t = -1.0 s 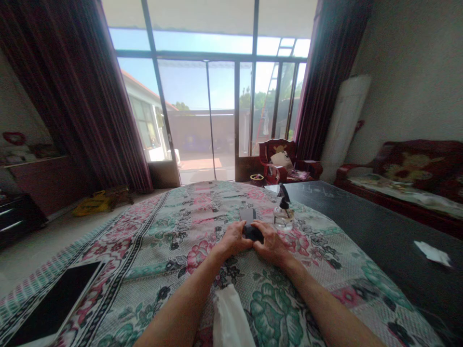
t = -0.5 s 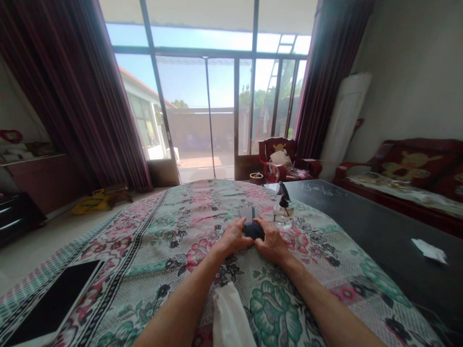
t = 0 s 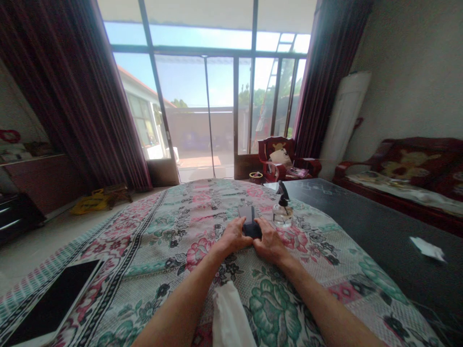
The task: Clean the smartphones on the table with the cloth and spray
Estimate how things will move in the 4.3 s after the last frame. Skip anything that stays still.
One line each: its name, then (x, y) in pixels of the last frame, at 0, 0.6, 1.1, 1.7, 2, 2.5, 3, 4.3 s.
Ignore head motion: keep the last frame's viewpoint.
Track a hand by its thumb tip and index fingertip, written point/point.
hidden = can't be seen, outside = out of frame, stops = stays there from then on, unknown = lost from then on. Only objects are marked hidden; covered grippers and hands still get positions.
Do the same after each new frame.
white smartphone: (55, 300) (55, 300) (55, 300) (55, 300) (72, 285) (72, 284) (87, 276) (214, 266)
white cloth: (231, 317) (231, 317) (231, 317) (231, 317) (231, 317) (231, 317) (231, 317) outside
left hand: (250, 239)/(247, 219) (251, 240)/(248, 223) (240, 234)/(240, 219) (118, 264)/(113, 244) (86, 298)/(66, 274) (79, 303)/(65, 279) (99, 290)/(96, 255) (195, 301)/(202, 261)
right hand: (258, 238)/(255, 220) (258, 237)/(254, 220) (241, 241)/(232, 238) (220, 245)/(210, 245) (141, 257)/(125, 254) (96, 274)/(88, 261) (131, 261)/(118, 243) (237, 297)/(218, 289)

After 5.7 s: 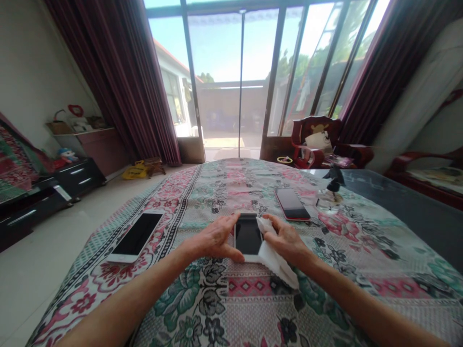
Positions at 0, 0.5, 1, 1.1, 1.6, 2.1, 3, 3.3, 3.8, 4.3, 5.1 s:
white cloth: (275, 259) (282, 253) (267, 245) (268, 247) (266, 244) (271, 245) (271, 254) (256, 237) (275, 256) (275, 256) (245, 218)
left hand: (241, 261)/(243, 214) (236, 214)/(241, 210) (235, 217)/(241, 212) (236, 217)/(241, 212) (235, 218)/(240, 214) (235, 220)/(239, 214) (232, 222)/(240, 215) (232, 221)/(240, 215) (231, 221)/(239, 214) (235, 229)/(240, 214) (235, 234)/(240, 214)
right hand: (267, 234)/(261, 216) (272, 224)/(268, 215) (249, 223)/(244, 211) (247, 224)/(244, 215) (245, 219)/(243, 225) (252, 218)/(248, 225) (247, 227)/(241, 233) (242, 217)/(236, 218) (259, 243)/(249, 251) (257, 233)/(245, 239) (245, 220)/(239, 220)

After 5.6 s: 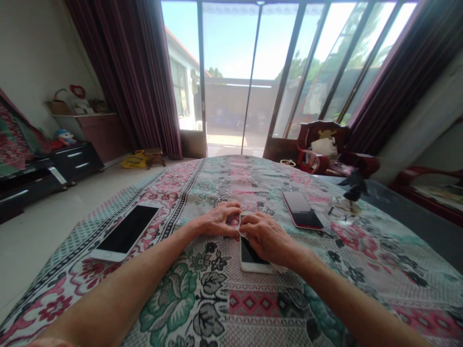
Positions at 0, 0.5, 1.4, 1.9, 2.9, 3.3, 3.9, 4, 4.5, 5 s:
white cloth: (276, 264) (251, 221) (242, 229) (256, 223) (243, 253) (243, 238) (244, 265) (244, 266) (258, 258) (256, 265)
left hand: (237, 239)/(244, 217) (238, 237)/(244, 215) (238, 239)/(243, 215) (238, 238)/(243, 214) (236, 225)/(244, 216) (237, 218)/(243, 217) stops
right hand: (246, 235)/(241, 240) (252, 219)/(245, 221) (246, 232)/(240, 236) (262, 225)/(252, 224) (250, 257)/(239, 262) (248, 241)/(240, 245) (254, 268)/(243, 273) (254, 271)/(242, 275) (269, 266)/(258, 270) (270, 272)/(259, 274)

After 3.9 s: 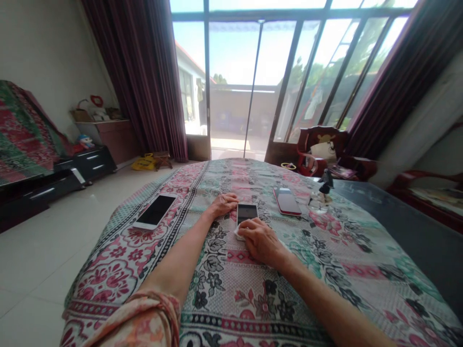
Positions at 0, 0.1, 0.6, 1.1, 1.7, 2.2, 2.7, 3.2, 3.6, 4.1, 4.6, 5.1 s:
white cloth: (239, 234) (239, 235) (249, 230) (247, 235) (241, 234) (283, 263) (268, 245) (269, 252) (263, 228) (272, 253) (265, 235) (267, 238)
right hand: (245, 236)/(238, 240) (245, 238)/(237, 241) (256, 235)/(248, 238) (256, 240)/(249, 241) (247, 238)/(241, 241) (266, 235)/(260, 235) (259, 221)/(252, 221) (258, 225)/(251, 228) (253, 207)/(249, 210) (258, 226)/(251, 228) (254, 212)/(248, 214) (256, 217)/(250, 218)

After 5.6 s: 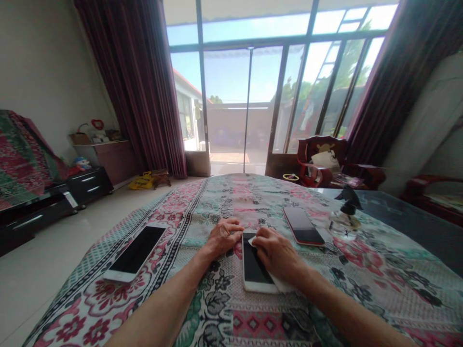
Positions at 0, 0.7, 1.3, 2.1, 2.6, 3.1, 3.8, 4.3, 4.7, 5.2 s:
white cloth: (278, 280) (287, 316) (276, 283) (265, 276) (276, 287) (265, 263) (262, 263) (273, 264) stops
right hand: (260, 247)/(253, 250) (259, 274)/(252, 277) (255, 246)/(249, 251) (250, 246)/(245, 253) (256, 252)/(257, 258) (251, 237)/(250, 243) (249, 237)/(247, 241) (259, 235)/(259, 241) (259, 234)/(257, 241) (254, 234)/(250, 238)

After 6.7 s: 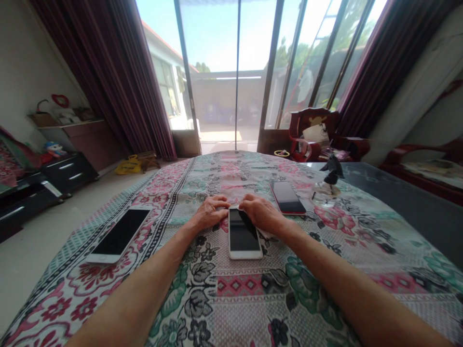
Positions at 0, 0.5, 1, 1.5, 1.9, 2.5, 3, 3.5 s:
white cloth: (264, 232) (266, 237) (272, 250) (278, 258) (270, 241) (281, 260) (276, 253) (274, 252)
right hand: (245, 209)/(239, 212) (245, 213)/(244, 212) (252, 220)/(247, 222) (254, 227)/(249, 230) (251, 213)/(247, 216) (255, 228)/(250, 233) (254, 223)/(252, 225) (254, 222)/(252, 224)

